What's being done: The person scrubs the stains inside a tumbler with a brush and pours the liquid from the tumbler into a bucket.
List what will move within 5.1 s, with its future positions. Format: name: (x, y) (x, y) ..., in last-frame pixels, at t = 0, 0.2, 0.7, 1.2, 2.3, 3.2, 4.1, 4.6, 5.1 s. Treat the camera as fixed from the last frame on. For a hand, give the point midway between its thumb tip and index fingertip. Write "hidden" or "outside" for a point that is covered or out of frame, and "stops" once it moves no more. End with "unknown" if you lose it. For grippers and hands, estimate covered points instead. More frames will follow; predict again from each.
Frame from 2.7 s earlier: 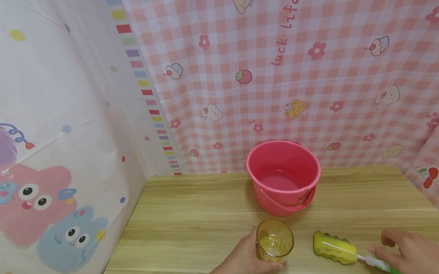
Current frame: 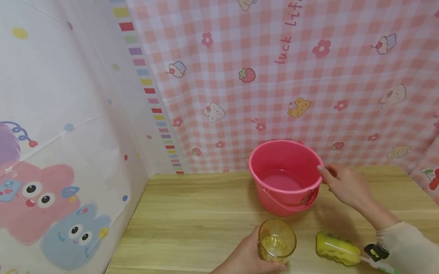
translucent yellow tumbler: (276, 243) (276, 243) (276, 243) (275, 241) (266, 234) (251, 222) (236, 204) (233, 194) (231, 185)
left hand: (277, 241) (278, 241) (277, 241) (278, 240) (270, 233) (256, 219) (241, 203) (238, 193) (235, 185)

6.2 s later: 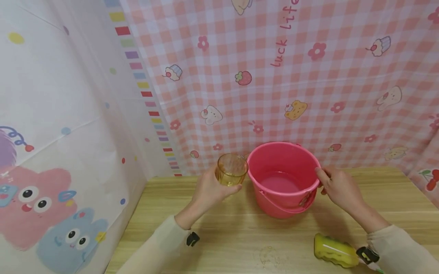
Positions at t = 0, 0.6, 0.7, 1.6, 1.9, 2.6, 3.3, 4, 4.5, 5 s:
translucent yellow tumbler: (230, 172) (234, 169) (234, 170) (238, 169) (238, 169) (239, 168) stops
left hand: (233, 174) (237, 171) (237, 171) (240, 170) stops

